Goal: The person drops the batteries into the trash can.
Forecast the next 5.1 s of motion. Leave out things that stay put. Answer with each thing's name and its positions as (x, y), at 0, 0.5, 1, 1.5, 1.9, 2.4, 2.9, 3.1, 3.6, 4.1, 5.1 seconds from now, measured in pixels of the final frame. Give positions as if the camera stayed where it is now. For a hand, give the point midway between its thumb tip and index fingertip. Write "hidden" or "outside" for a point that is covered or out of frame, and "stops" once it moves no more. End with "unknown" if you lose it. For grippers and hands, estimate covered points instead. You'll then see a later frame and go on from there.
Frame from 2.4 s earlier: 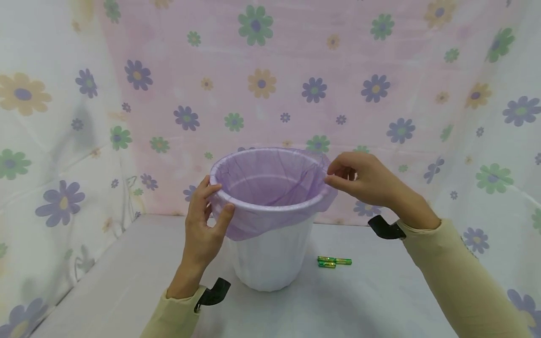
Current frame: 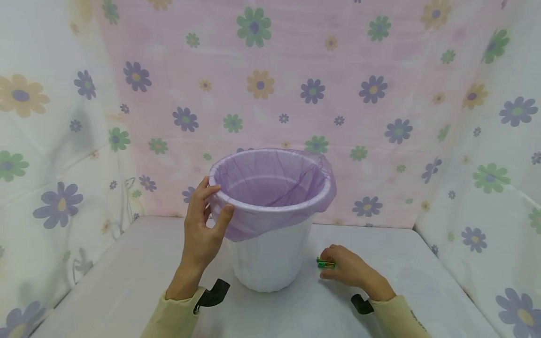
green battery: (326, 266) (326, 270) (322, 275) (321, 275) (325, 271) (335, 252) (330, 216) (322, 205) (305, 184) (288, 180) (275, 187)
right hand: (315, 269) (316, 273) (316, 278) (316, 278) (320, 275) (330, 259) (326, 222) (320, 211) (301, 190) (285, 187) (273, 190)

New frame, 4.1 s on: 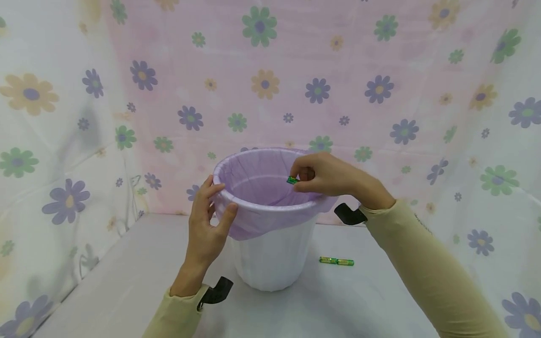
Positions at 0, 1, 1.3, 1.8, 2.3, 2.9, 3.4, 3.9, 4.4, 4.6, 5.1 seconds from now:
green battery: (292, 180) (279, 187) hidden hidden hidden hidden hidden hidden hidden hidden hidden
right hand: (289, 186) (276, 190) (277, 189) (277, 188) (286, 182) (313, 183) (332, 199) (333, 221) (330, 243) (330, 248) (327, 260)

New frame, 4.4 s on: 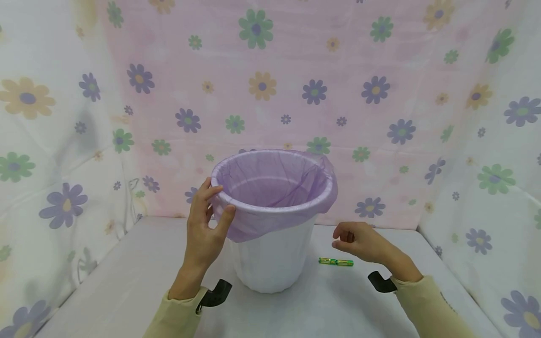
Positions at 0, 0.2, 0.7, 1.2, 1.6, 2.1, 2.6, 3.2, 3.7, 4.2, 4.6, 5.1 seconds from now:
green battery: (345, 263) (345, 263) (345, 263) (345, 263) (342, 264) (342, 266) (343, 265) (345, 255) (349, 235) (346, 202) (330, 177) (295, 176)
right hand: (329, 243) (329, 249) (326, 261) (330, 264) (334, 266) (335, 269) (337, 269) (339, 259) (342, 241) (339, 210) (324, 184) (290, 181)

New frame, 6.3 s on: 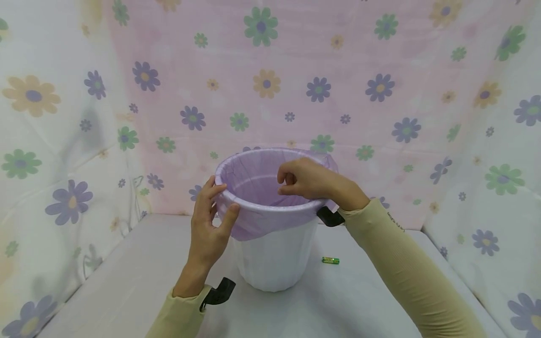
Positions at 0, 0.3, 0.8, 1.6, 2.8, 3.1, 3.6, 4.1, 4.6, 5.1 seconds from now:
right hand: (275, 190) (275, 190) (284, 180) (333, 185) (325, 249) (322, 253) (320, 254) (320, 260) (321, 265) (322, 266)

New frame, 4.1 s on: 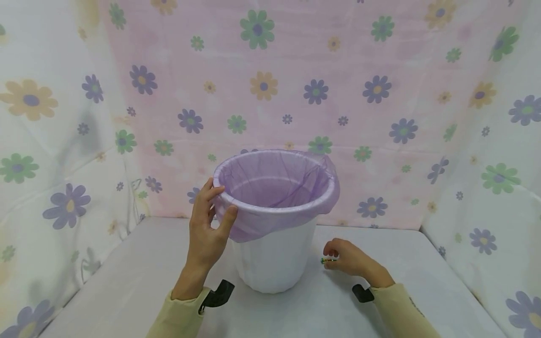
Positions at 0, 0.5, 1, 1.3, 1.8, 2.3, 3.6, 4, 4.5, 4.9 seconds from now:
green battery: (328, 261) (326, 264) (326, 264) (328, 264) (337, 258) (346, 237) (285, 184) (277, 185) (277, 184) hidden
right hand: (319, 261) (320, 266) (321, 266) (322, 265) (331, 261) (341, 241) (281, 188) (274, 189) stops

